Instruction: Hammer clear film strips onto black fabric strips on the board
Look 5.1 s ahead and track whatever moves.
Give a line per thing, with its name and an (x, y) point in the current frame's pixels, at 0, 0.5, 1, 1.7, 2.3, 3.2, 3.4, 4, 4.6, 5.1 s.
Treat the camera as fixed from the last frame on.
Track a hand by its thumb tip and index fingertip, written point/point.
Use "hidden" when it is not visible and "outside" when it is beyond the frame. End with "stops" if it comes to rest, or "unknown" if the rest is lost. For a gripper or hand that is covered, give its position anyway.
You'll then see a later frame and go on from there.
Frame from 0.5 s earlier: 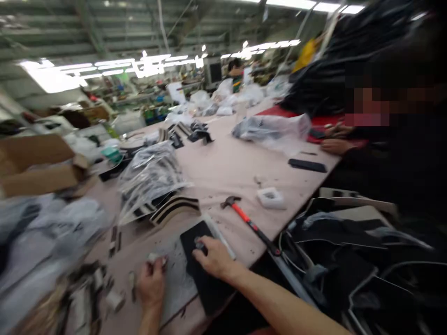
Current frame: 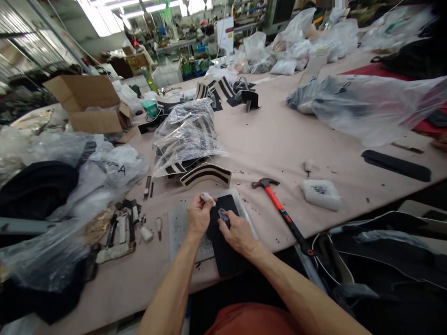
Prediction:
red and black claw hammer: (282, 211) (282, 211) (282, 211) (282, 211) (282, 211) (254, 189) (245, 201) (266, 195) (275, 209) (275, 209)
white-wrapped metal punch: (207, 198) (212, 198) (213, 199) (213, 202) (217, 202) (217, 204) (218, 206) (218, 205) (202, 197) (148, 201)
black fabric panel with film-wrapped handle: (228, 237) (232, 237) (233, 238) (233, 238) (230, 238) (228, 239) (228, 239) (228, 239) (224, 237) (219, 218)
left hand: (213, 199)/(209, 197) (216, 197)/(214, 197) (218, 199)/(217, 199) (216, 202)/(216, 201) (220, 206)/(222, 204) (219, 207)/(222, 206) (219, 208)/(222, 207) (220, 208)/(222, 206) (206, 195)/(207, 199) (158, 199)/(159, 199)
right hand: (221, 220)/(221, 216) (221, 220)/(223, 216) (219, 222)/(222, 215) (219, 220)/(225, 218) (220, 225)/(223, 220) (253, 203)/(261, 210) (250, 203)/(259, 210) (269, 202)/(272, 213) (232, 230)/(225, 229) (219, 215)/(232, 215)

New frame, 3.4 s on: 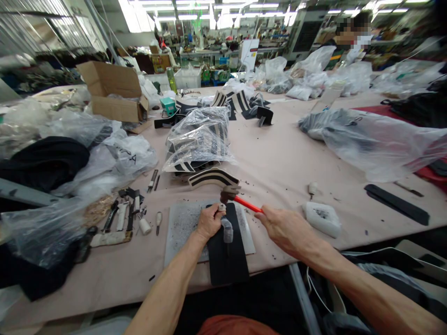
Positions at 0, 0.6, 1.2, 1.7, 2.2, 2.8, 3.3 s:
red and black claw hammer: (253, 207) (270, 206) (276, 221) stops
white-wrapped metal punch: (221, 208) (221, 208) (208, 196) (161, 190) (206, 202) (217, 197) (219, 197)
black fabric panel with film-wrapped handle: (227, 244) (227, 244) (223, 240) (223, 220) (231, 234) stops
left hand: (222, 210)/(225, 210) (223, 210)/(225, 209) (213, 195)/(212, 199) (171, 190)/(171, 190) (211, 203)/(211, 204) (220, 197)/(219, 197) (221, 198)/(222, 198)
right hand: (258, 210)/(265, 218) (272, 213)/(273, 225) (232, 234)/(225, 232) (224, 217)/(236, 219) (226, 215)/(226, 211) (220, 219)/(224, 211) (223, 218)/(224, 211)

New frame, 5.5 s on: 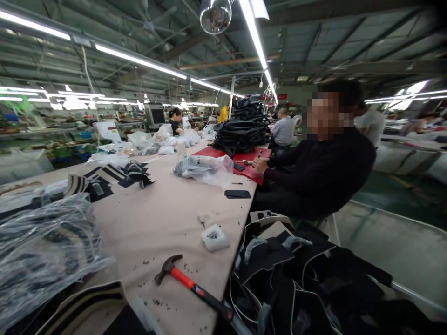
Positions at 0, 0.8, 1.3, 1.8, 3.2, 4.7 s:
black fabric panel with film-wrapped handle: (80, 303) (80, 303) outside outside outside outside

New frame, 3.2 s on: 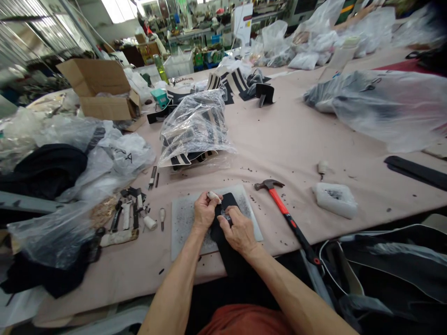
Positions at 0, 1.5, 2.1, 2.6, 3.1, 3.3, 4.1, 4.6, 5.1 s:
red and black claw hammer: (286, 214) (286, 214) (283, 209) (262, 186) (250, 203) (272, 193) (283, 212) stops
white-wrapped metal punch: (214, 196) (214, 196) (218, 200) (219, 199) (219, 203) (219, 200) (199, 197) (175, 195) (215, 187)
black fabric panel with film-wrapped handle: (233, 236) (227, 235) (228, 235) (228, 235) (228, 235) (228, 235) (228, 240) (233, 209) (232, 226)
left hand: (219, 199)/(218, 198) (219, 196)/(217, 197) (220, 203)/(223, 202) (220, 203)/(223, 202) (219, 203)/(223, 202) (220, 203)/(223, 202) (202, 193)/(202, 196) (181, 194)/(181, 195) (221, 187)/(218, 185)
right hand: (222, 217)/(224, 216) (221, 212)/(223, 215) (283, 216)/(286, 215) (260, 200)/(263, 208) (257, 205)/(264, 212) (274, 202)/(280, 212) (235, 236)/(216, 230) (238, 210)/(243, 210) (221, 220)/(226, 211)

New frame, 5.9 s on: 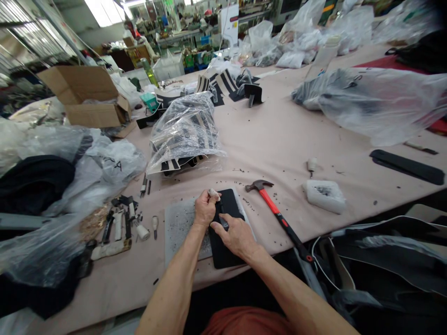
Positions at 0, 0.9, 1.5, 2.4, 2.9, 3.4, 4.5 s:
red and black claw hammer: (277, 213) (263, 186) (251, 204) (280, 209) stops
white-wrapped metal punch: (214, 195) (217, 196) (219, 201) (202, 208) (191, 213) (184, 214) (185, 211)
black fabric panel with film-wrapped handle: (228, 229) (228, 233) (228, 233) (228, 233) (206, 209) hidden hidden
right hand: (213, 224)/(219, 216) (261, 198)/(261, 206) (254, 207)/(262, 212) unknown

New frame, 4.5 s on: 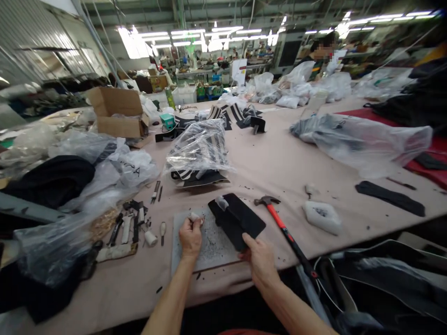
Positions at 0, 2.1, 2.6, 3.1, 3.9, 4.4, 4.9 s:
red and black claw hammer: (282, 226) (282, 226) (282, 226) (282, 226) (282, 226) (282, 226) (279, 217)
white-wrapped metal punch: (196, 218) hidden hidden hidden (222, 205) (224, 205) (227, 207)
black fabric panel with film-wrapped handle: (237, 221) hidden hidden (238, 211) (236, 243) stops

